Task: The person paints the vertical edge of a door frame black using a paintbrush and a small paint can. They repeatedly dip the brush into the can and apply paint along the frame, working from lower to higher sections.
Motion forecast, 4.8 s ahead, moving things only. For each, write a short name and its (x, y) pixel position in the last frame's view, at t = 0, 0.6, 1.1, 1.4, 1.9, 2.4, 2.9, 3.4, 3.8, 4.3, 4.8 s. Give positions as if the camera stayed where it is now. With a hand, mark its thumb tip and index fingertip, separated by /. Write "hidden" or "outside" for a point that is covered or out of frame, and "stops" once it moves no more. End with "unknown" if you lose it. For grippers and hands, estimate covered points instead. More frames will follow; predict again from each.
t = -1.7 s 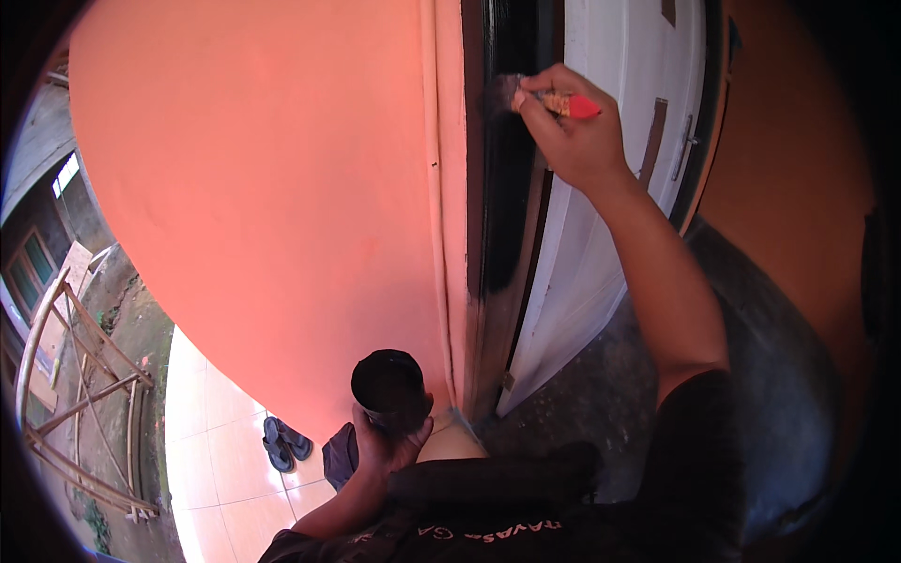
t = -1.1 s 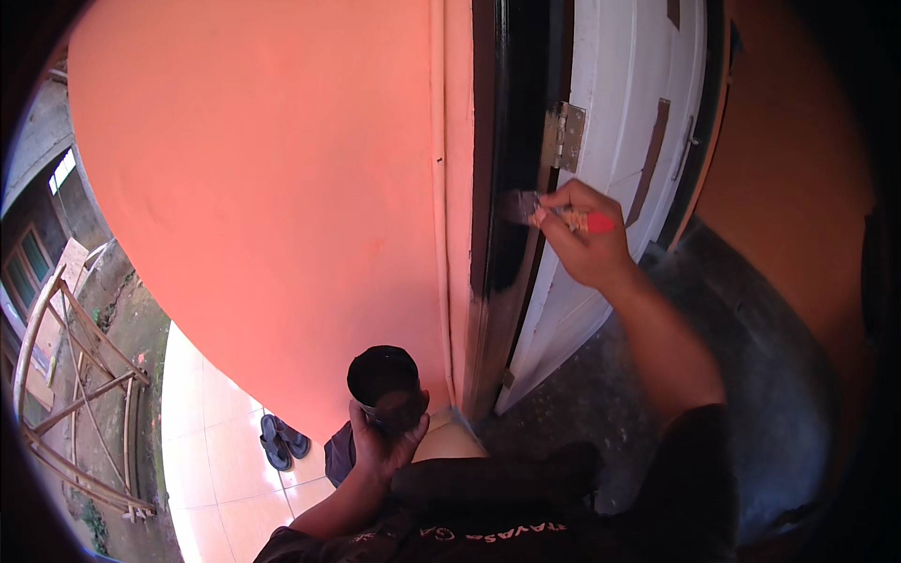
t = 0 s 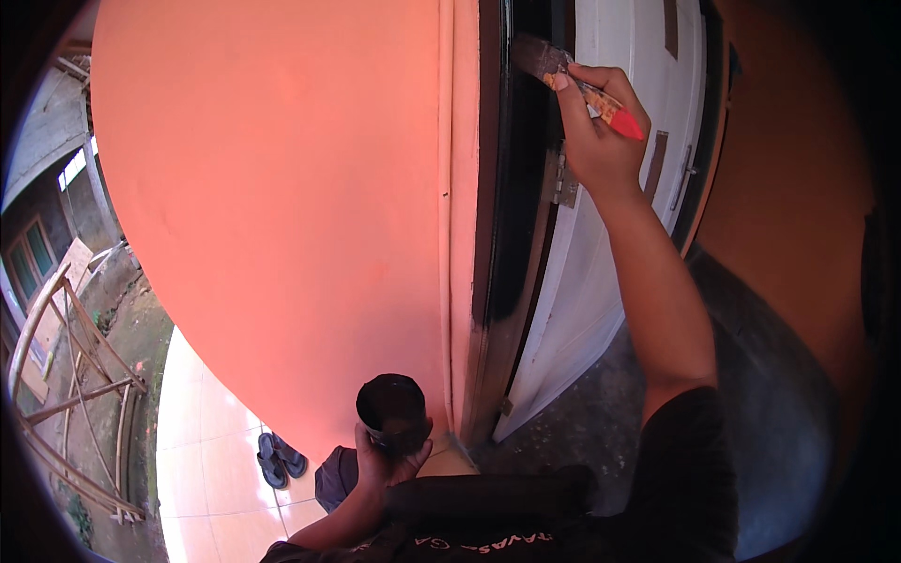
paintbrush with red-tipped handle: (580, 87) (568, 215) (558, 303) (576, 195) (550, 304) (610, 88) (560, 308) (616, 32) (552, 317) (576, 65) (533, 353)
right hand: (559, 87)/(565, 87) (547, 215)/(552, 215) (544, 297)/(550, 293) (557, 199)/(560, 198) (543, 302)/(549, 299) (588, 87)/(591, 84) (550, 310)/(553, 301) (600, 38)/(596, 22) (554, 315)/(543, 307) (574, 78)/(566, 58) (537, 358)/(528, 350)

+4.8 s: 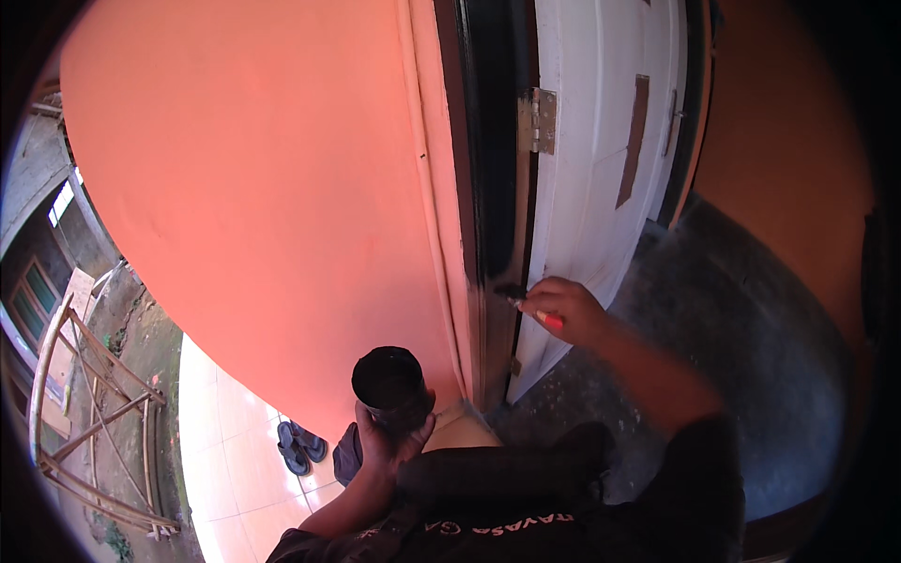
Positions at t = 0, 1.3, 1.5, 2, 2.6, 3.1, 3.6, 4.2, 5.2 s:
paintbrush with red-tipped handle: (529, 307) (531, 315) (437, 357) (403, 374) (430, 341) (445, 335) (464, 324) (470, 315) (569, 123)
small black paint can: (391, 387) (431, 394) (433, 402) (426, 407) (434, 392) (434, 387) (435, 381) (416, 367) (427, 344)
left hand: (357, 391)/(405, 376) (378, 399)/(430, 379) (373, 404)/(430, 379) (366, 406)/(421, 381) (380, 400)/(422, 375) (378, 395)/(426, 374) (380, 391)/(429, 371) (386, 363)/(436, 351) (398, 345)/(443, 331)
right hand: (534, 311)/(523, 304) (544, 305)/(535, 280) (426, 373)/(425, 357) (397, 393)/(400, 379) (424, 351)/(421, 342) (442, 327)/(439, 320) (473, 296)/(462, 299) (486, 304)/(477, 297) (567, 125)/(571, 115)

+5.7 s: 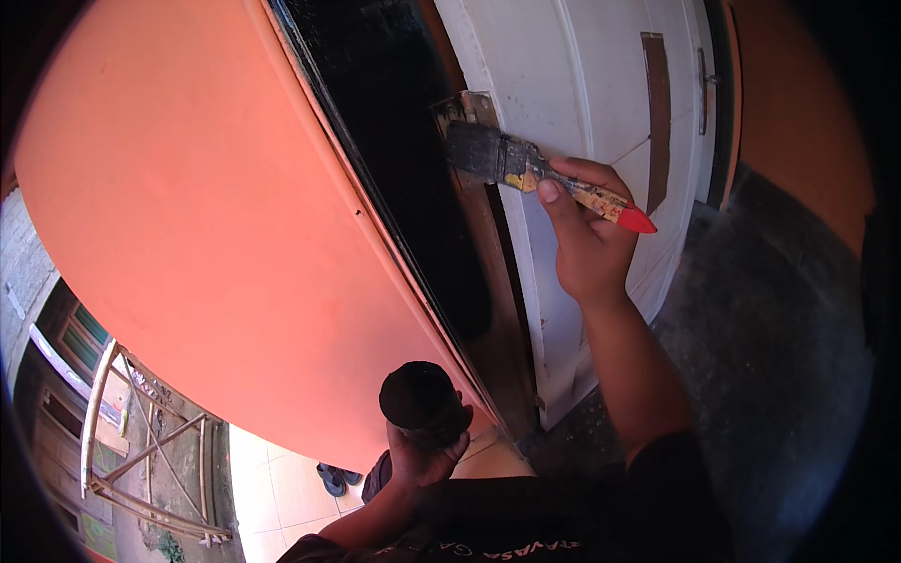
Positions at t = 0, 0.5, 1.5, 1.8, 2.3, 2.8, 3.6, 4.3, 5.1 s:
paintbrush with red-tipped handle: (549, 176) (541, 231) (542, 195) (537, 240) (543, 237) (552, 252) (552, 260) stops
small black paint can: (422, 403) (419, 401) (429, 413) (422, 415) (425, 418) (423, 420) (420, 424) stops
right hand: (543, 185)/(551, 165) (533, 232)/(540, 215) (535, 201)/(542, 184) (528, 241)/(532, 227) (530, 239)/(536, 226) (541, 253)/(549, 242) (542, 259)/(552, 245) (536, 263)/(543, 250) (534, 260)/(541, 245)

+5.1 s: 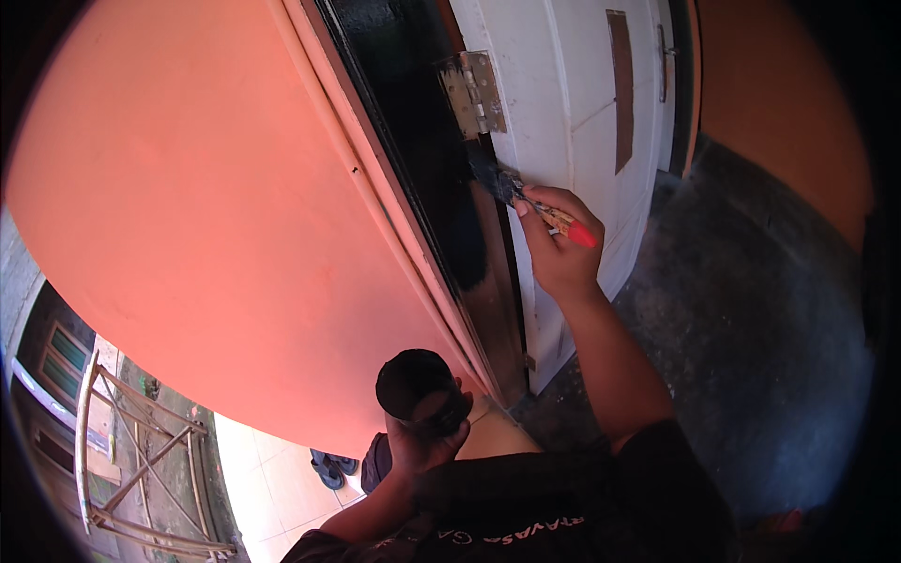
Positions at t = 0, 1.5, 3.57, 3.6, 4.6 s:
paintbrush with red-tipped handle: (535, 205) (540, 179) (538, 205) (538, 216) (547, 203)
small black paint can: (420, 391) (422, 396) (413, 410) (413, 410) (419, 403)
left hand: (393, 396)/(436, 377) (393, 399)/(437, 381) (375, 416)/(432, 394) (375, 415)/(432, 393) (392, 408)/(433, 385)
right hand: (523, 205)/(528, 191) (531, 180)/(534, 167) (527, 210)/(535, 201) (523, 217)/(530, 207) (534, 208)/(540, 197)

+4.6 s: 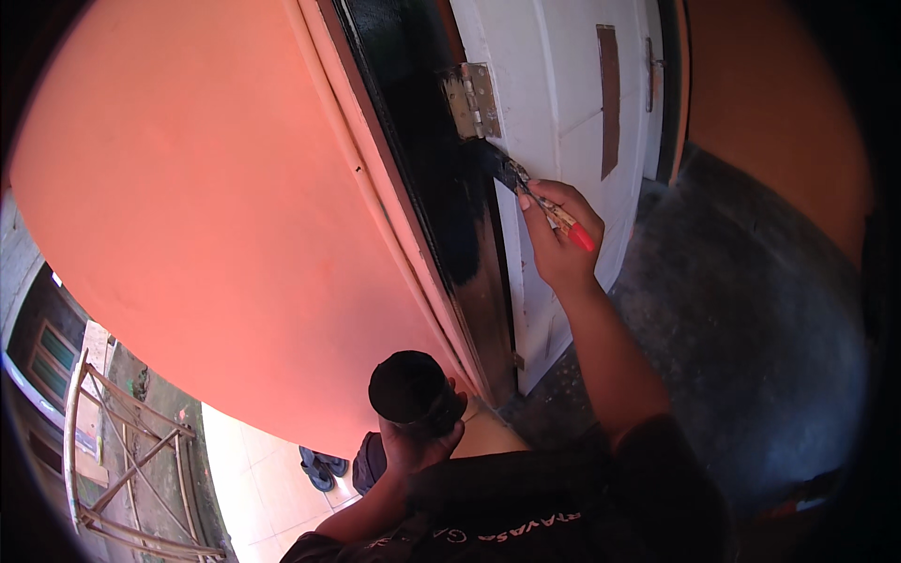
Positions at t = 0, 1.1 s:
paintbrush with red-tipped handle: (538, 200) (544, 220)
right hand: (526, 204)/(531, 195) (532, 227)/(535, 215)

